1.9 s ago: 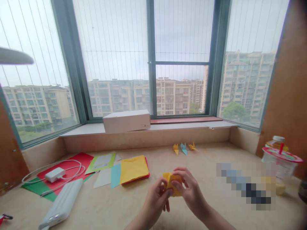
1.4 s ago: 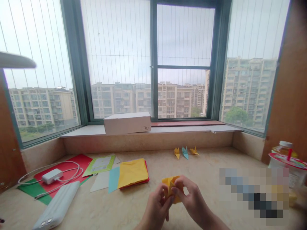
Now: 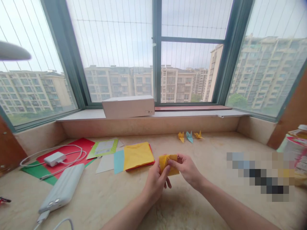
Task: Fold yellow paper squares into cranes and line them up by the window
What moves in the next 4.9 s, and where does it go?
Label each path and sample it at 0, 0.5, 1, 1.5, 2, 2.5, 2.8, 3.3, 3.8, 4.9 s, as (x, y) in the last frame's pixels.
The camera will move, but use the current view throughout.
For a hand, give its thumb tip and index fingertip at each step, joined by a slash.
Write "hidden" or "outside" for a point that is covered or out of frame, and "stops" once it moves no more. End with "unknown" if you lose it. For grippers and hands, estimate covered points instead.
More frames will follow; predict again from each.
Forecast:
left hand: (170, 164)/(168, 158) (163, 163)/(164, 163) (163, 166)/(165, 163) (164, 168)/(168, 160) (169, 171)/(174, 161) (170, 175)/(173, 159) (164, 163)/(161, 153) (169, 165)/(170, 168) (170, 166)/(174, 175) (176, 171)/(181, 177)
right hand: (170, 160)/(168, 161) (170, 162)/(166, 167) (168, 165)/(167, 170) (169, 163)/(168, 160) (175, 156)/(172, 156) (175, 157)/(175, 149) (172, 160)/(172, 157) (172, 162)/(169, 162) (173, 158)/(171, 160) (174, 158)/(174, 158)

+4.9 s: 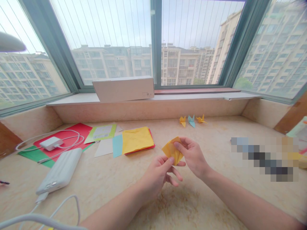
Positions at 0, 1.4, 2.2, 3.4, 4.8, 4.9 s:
partly folded yellow paper: (173, 150) (167, 143) (169, 144) stops
left hand: (177, 156)/(181, 161) (167, 152)/(166, 158) (168, 151)/(168, 161) (170, 152)/(173, 157) stops
right hand: (175, 142)/(174, 142) (172, 147)/(172, 134) (171, 148)/(169, 146) (172, 146)/(170, 145) (175, 142)/(174, 141) (174, 143)/(173, 144)

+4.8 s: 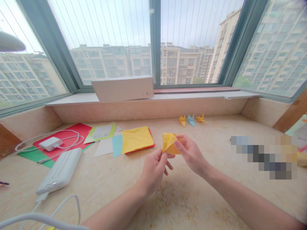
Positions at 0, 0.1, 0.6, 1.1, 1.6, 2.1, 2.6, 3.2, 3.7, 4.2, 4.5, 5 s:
partly folded yellow paper: (170, 144) (171, 144) (172, 143) (174, 145) (174, 148) (175, 150) (170, 149) (166, 150) (167, 153) (168, 155) stops
left hand: (169, 152)/(173, 156) (170, 152)/(174, 157) (172, 152)/(176, 155) (170, 150)/(174, 157) (170, 151)/(172, 158) (171, 152)/(173, 160) (174, 154)/(175, 159) (173, 154)/(173, 153) (167, 148)/(166, 151) (168, 149)/(167, 153) (169, 148)/(167, 154) (167, 147)/(163, 147)
right hand: (175, 141)/(174, 141) (174, 142)/(173, 143) (175, 141)/(173, 145) (175, 143)/(180, 136) (173, 145)/(174, 146) (176, 141)/(176, 143) (173, 144)/(175, 142) (172, 148)/(169, 145) (169, 150)/(171, 142) (170, 148)/(171, 146) (171, 146)/(171, 148) (172, 143)/(169, 142)

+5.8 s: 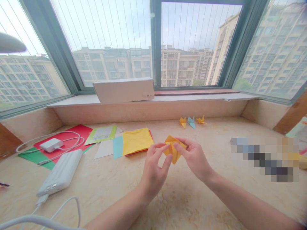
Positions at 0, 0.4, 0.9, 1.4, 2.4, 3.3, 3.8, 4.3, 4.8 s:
partly folded yellow paper: (173, 149) (168, 146) (168, 145) (168, 144) (167, 146) (167, 147) (169, 148) (171, 149) (172, 149)
left hand: (169, 154)/(171, 147) (170, 155)/(168, 144) (169, 154)/(169, 144) (168, 152)/(162, 138) (160, 147)/(162, 140) (165, 149)/(167, 144) (170, 154)/(170, 148) (167, 156)/(168, 150) (165, 156)/(169, 150)
right hand: (174, 143)/(172, 140) (174, 146)/(170, 138) (175, 145)/(173, 138) (175, 145)/(171, 139) (167, 156)/(167, 155) (172, 152)/(174, 155) (173, 150)/(173, 150) (179, 143)/(181, 141) (179, 141)/(178, 137)

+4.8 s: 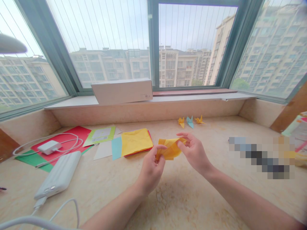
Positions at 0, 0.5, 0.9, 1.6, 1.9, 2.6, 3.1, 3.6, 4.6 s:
partly folded yellow paper: (171, 149) (171, 150) (170, 149) (167, 158) (169, 157) (172, 160) (172, 161) (174, 163) (163, 157)
left hand: (164, 157)/(167, 150) (163, 157)/(167, 151) (164, 157)/(165, 151) (166, 147)/(169, 158) (169, 151)/(171, 158) (171, 154)/(170, 161) (170, 156)/(170, 161) (173, 155)/(173, 168) (160, 147)/(164, 155)
right hand: (177, 141)/(177, 137) (175, 148)/(174, 144) (177, 141)/(176, 140) (172, 147)/(170, 142) (173, 143)/(172, 141) (173, 144)/(171, 145) (174, 142)/(171, 144) (173, 144)/(170, 147) (168, 157)/(161, 146)

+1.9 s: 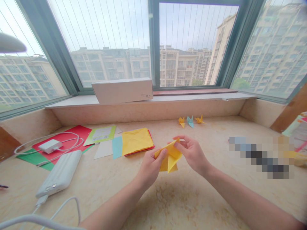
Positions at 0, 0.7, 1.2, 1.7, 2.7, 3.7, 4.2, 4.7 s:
partly folded yellow paper: (169, 157) (172, 160) (172, 160) (174, 162) (163, 156) (163, 157) (164, 156) (167, 154)
left hand: (169, 150)/(171, 157) (172, 153)/(170, 160) (171, 155)/(170, 161) (173, 155)/(173, 167) (160, 146)/(164, 155) (155, 144)/(165, 145) (156, 143)/(162, 144) (155, 143)/(161, 140)
right hand: (174, 143)/(172, 140) (173, 143)/(171, 144) (174, 142)/(171, 144) (173, 143)/(170, 146) (169, 156)/(162, 145) (172, 159)/(160, 148) (166, 162)/(159, 147) (170, 157)/(164, 146)

